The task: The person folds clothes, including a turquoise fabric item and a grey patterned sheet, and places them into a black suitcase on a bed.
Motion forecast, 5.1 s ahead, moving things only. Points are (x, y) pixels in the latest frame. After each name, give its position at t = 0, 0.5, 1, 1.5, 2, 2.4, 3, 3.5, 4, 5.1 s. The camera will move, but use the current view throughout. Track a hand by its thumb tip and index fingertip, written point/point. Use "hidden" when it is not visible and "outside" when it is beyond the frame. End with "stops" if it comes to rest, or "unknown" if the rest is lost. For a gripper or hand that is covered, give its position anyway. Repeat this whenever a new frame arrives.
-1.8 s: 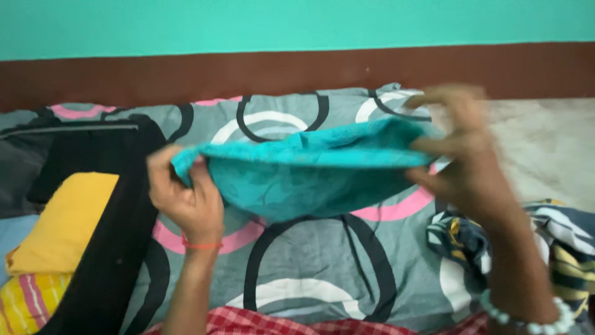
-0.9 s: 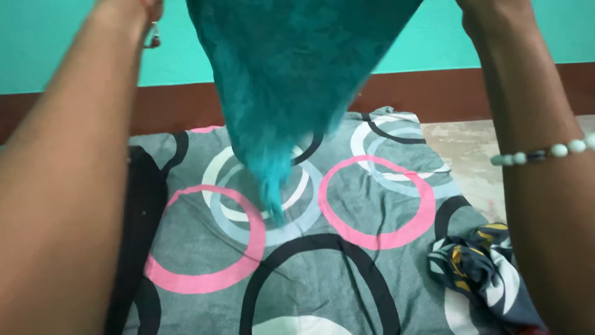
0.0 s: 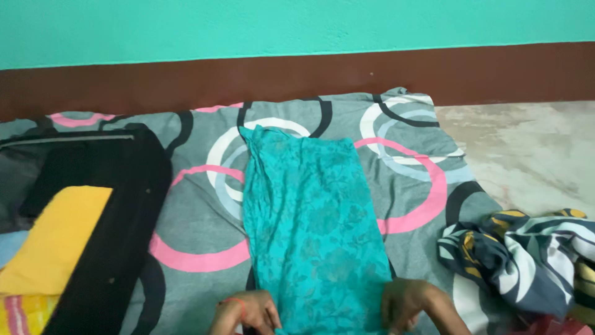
turquoise floral garment: (314, 237) (319, 221) (309, 212) (315, 212) (321, 211) (325, 208) (326, 221) (321, 226) (324, 237) (353, 230)
left hand: (270, 331)/(275, 322) (313, 243)/(294, 224) (272, 171)/(239, 162) (274, 139)/(248, 127) (305, 182)/(313, 181) (325, 176)/(314, 158) (289, 190)/(271, 167) (260, 195)/(242, 193) (268, 246)/(266, 240) (354, 191)/(358, 165)
right hand: (393, 333)/(394, 320) (311, 252)/(313, 225) (306, 267)/(311, 240) (311, 253)/(313, 238) (306, 263)/(314, 238) (311, 257)/(316, 233) (315, 254)/(319, 232) (314, 254)/(318, 232) (295, 282)/(305, 250) (346, 322)/(331, 315)

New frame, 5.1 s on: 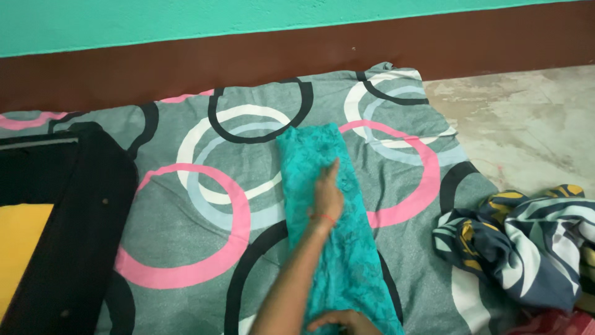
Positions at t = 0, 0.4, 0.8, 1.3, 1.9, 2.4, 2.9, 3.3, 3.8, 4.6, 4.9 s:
turquoise floral garment: (335, 233) (328, 231) (327, 237) (325, 227) (321, 229) (321, 230) (316, 217) (311, 210) (314, 208) (321, 234) (322, 249)
left hand: (333, 188)/(336, 160) (326, 186)/(325, 173) (333, 325)/(330, 283) (337, 315)/(332, 288) (329, 258)/(309, 228) (351, 320)/(322, 266) (315, 218)/(304, 207) (298, 176)/(290, 155) (276, 141)/(247, 131) (278, 228)/(290, 215) (296, 258)/(301, 239)
right hand: outside/(315, 328) outside (324, 281)/(325, 253) (311, 261)/(314, 232) (313, 241)/(319, 214) (314, 246)/(318, 219) (318, 215)/(319, 192) (298, 180)/(295, 161) (319, 133)/(343, 121) (354, 207)/(339, 181) (362, 244)/(353, 240)

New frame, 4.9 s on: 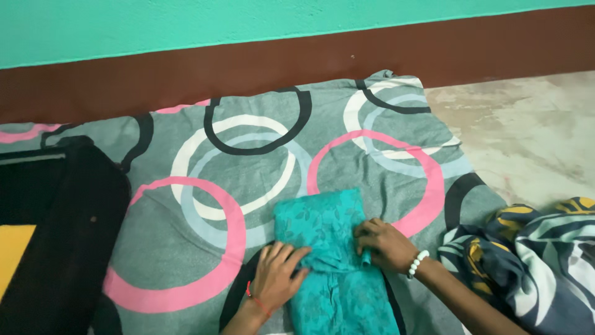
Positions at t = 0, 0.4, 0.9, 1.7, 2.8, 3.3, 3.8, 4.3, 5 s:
turquoise floral garment: (331, 261) (330, 261) (327, 257) (339, 255) (330, 285) (328, 282) (328, 284) (329, 284) (338, 289)
left hand: (302, 272)/(308, 251) (309, 239)/(301, 222) (320, 233)/(311, 202) (308, 247)/(302, 219) (317, 261)/(298, 237) (301, 274)/(274, 261) (306, 317)/(283, 307) (292, 306)/(284, 302) (316, 268)/(305, 243)
right hand: (375, 256)/(364, 251) (351, 220)/(343, 208) (311, 220)/(320, 198) (329, 212)/(330, 185) (337, 286)/(321, 262) (352, 293)/(323, 260) (357, 310)/(331, 274) (364, 330)/(326, 308) (322, 279)/(322, 255)

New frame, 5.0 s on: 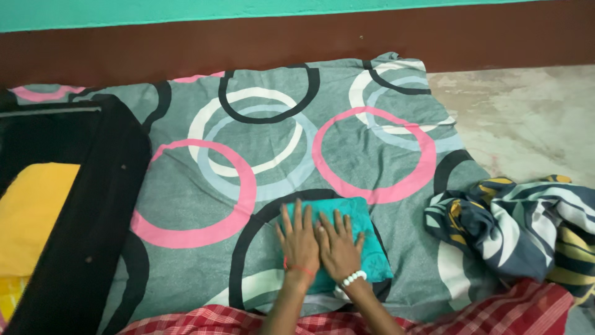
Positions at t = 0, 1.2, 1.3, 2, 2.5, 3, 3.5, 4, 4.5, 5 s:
turquoise floral garment: (335, 242) (334, 243) (335, 243) (336, 243) (333, 242) (331, 242) (318, 236) (313, 233) stops
left hand: (317, 224)/(308, 203) (320, 243)/(300, 209) (325, 243)/(295, 211) (318, 236)/(292, 210) (321, 231)/(291, 210) (302, 232)/(277, 231) (295, 236)/(281, 224) (281, 248)/(265, 253) (289, 252)/(286, 251) (289, 262)/(271, 274)
right hand: (321, 234)/(322, 215) (313, 216)/(321, 198) (319, 212)/(328, 196) (317, 245)/(324, 223) (330, 236)/(340, 217) (357, 231)/(378, 219) (340, 248)/(348, 228) (323, 287)/(321, 232) (339, 261)/(326, 232) (328, 283)/(326, 257)

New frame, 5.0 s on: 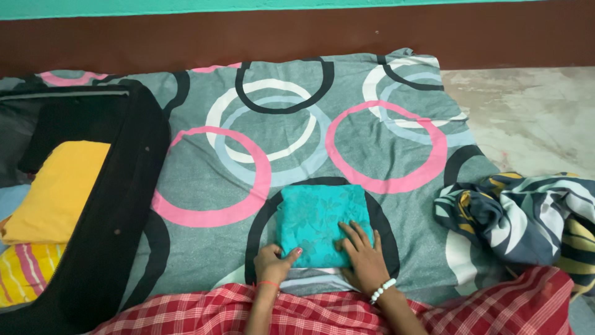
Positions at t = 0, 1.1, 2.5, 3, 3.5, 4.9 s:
left hand: (301, 251)/(283, 262) (317, 224)/(304, 205) (337, 236)/(305, 209) (321, 233)/(308, 206) (306, 227)/(282, 222) (321, 216)/(299, 193)
right hand: (340, 271)/(338, 246) (327, 247)/(330, 224) (320, 202)/(330, 181) (323, 230)/(331, 208) (365, 225)/(378, 215) (336, 214)/(344, 193)

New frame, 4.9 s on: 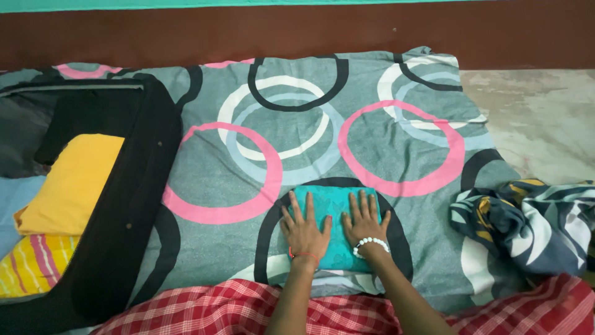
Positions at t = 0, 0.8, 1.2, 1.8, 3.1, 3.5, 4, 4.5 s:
turquoise floral garment: (336, 228) (337, 228) (336, 228) (335, 228) (336, 230) (334, 227) (338, 222) (344, 209)
left hand: (329, 217)/(308, 193) (325, 217)/(308, 194) (326, 218)/(310, 195) (325, 219)/(308, 196) (336, 222)/(325, 200) (316, 216)/(298, 195) (287, 212)/(286, 206) (312, 204)/(305, 189)
right hand: (344, 215)/(353, 193) (334, 229)/(346, 209) (347, 226)/(361, 207) (366, 213)/(404, 202) (324, 240)/(335, 210) (348, 273)/(334, 233) (360, 256)/(341, 223) (372, 178)/(360, 162)

